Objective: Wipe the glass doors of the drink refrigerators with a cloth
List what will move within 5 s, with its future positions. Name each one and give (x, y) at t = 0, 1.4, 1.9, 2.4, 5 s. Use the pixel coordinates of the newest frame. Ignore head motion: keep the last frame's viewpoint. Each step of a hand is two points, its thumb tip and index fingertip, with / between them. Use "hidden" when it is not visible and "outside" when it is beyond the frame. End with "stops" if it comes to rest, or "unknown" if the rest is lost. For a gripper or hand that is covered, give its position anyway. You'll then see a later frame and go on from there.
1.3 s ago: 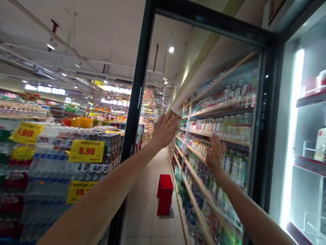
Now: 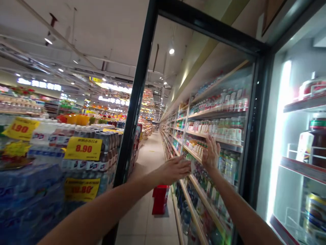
crumpled off-white cloth: (184, 165) (171, 178) (163, 194) (188, 168) hidden
silver-framed glass refrigerator door: (188, 153) (186, 165) (184, 166) (178, 156) (291, 240)
left hand: (181, 163)/(189, 160) (160, 174)/(169, 170) (157, 193)/(167, 191) (180, 170)/(191, 167) unknown
right hand: (204, 150)/(206, 139) (205, 151)/(207, 139) (199, 152)/(203, 142) (201, 167)/(203, 155) unknown

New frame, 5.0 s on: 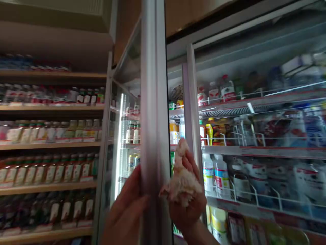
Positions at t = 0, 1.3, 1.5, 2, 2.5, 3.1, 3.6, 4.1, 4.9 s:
crumpled off-white cloth: (181, 180) (173, 134) (155, 130) (138, 127) (139, 130) (140, 132) (128, 125) (132, 131) (139, 140)
silver-framed glass refrigerator door: (138, 163) (124, 148) stops
left hand: (154, 188)/(149, 165) (173, 140)/(175, 133) (155, 133)/(156, 127) (145, 135)/(144, 128) unknown
right hand: (175, 184)/(179, 157) (172, 138)/(173, 129) (165, 141)/(164, 132) (171, 149)/(169, 140) (167, 147)/(167, 138) (157, 146)/(156, 137) stops

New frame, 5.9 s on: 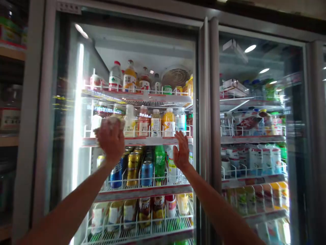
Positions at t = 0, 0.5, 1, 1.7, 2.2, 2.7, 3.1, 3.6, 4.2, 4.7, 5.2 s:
crumpled off-white cloth: (110, 125) (162, 140) (174, 130) (149, 160) (152, 166) (227, 124) (266, 121) (265, 126) (243, 140) (254, 150) (273, 154)
left hand: (126, 133)/(122, 123) (152, 147)/(154, 136) (135, 155)/(130, 140) (134, 157)/(129, 141) (134, 153)/(130, 140) (210, 143)/(219, 129) (238, 144)/(245, 131) (241, 143)/(245, 131) (243, 143)/(244, 131) (244, 148)/(246, 136) (242, 156)/(246, 145)
right hand: (175, 146)/(175, 135) (171, 153)/(167, 142) (175, 137)/(172, 128) (161, 156)/(158, 148) (156, 171)/(153, 165) (226, 133)/(226, 123) (256, 131)/(257, 121) (266, 135)/(266, 127) (257, 144)/(254, 136) (263, 157)/(260, 149) (278, 162)/(275, 154)

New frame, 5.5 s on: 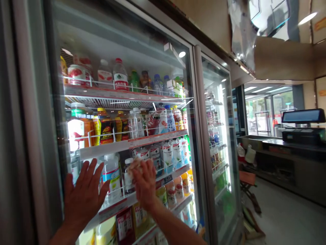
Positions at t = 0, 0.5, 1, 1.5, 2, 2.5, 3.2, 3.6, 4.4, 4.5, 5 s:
crumpled off-white cloth: (135, 167) (115, 192) (140, 182) (174, 163) (183, 164) (154, 181) (162, 161) (153, 148) (152, 136) (153, 140) (180, 114)
right hand: (146, 174)/(145, 164) (132, 191)/(126, 182) (146, 189)/(142, 181) (165, 178)/(165, 168) (175, 178)/(177, 168) (167, 181)/(165, 173) (169, 167)/(167, 158) (163, 152)/(162, 143) (160, 142)/(159, 133) (160, 143)/(157, 135) (172, 123)/(172, 114)

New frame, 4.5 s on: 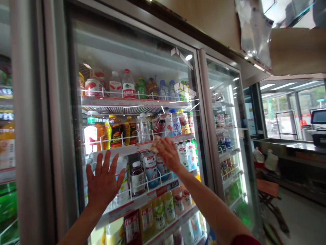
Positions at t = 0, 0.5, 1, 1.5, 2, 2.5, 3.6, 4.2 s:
crumpled off-white cloth: (157, 145) (183, 118) (194, 117) (152, 110) (117, 131) (140, 134) (173, 131) (176, 119)
left hand: (123, 169)/(118, 154) (123, 146)/(112, 130) (123, 147)/(112, 130) (108, 144)/(101, 128) (98, 145)/(86, 127) (117, 145)/(111, 129) (151, 144)/(147, 130) (133, 148)/(127, 133)
right hand: (164, 148)/(161, 140) (176, 127)/(176, 119) (184, 120)/(185, 111) (150, 122)/(150, 113) (132, 136)/(129, 126) (150, 139)/(147, 131) (180, 135)/(178, 127) (167, 131)/(167, 122)

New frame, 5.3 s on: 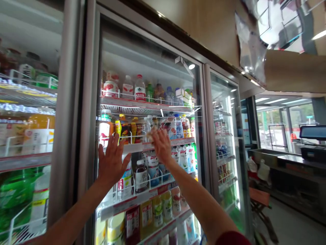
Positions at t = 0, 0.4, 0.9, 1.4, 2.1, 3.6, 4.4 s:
crumpled off-white cloth: (152, 134) (162, 139) (176, 137) (188, 156) (199, 138) (121, 155) (165, 151)
left hand: (130, 153)/(126, 138) (136, 167)/(134, 152) (144, 177)/(145, 163) (158, 176)/(157, 162) (161, 174)/(163, 161) (118, 204)/(116, 185) (138, 198)/(140, 180)
right hand: (151, 148)/(148, 140) (161, 152)/(159, 143) (175, 154)/(174, 146) (189, 159)/(189, 151) (199, 151)/(200, 142) (125, 177)/(120, 167) (165, 170)/(163, 160)

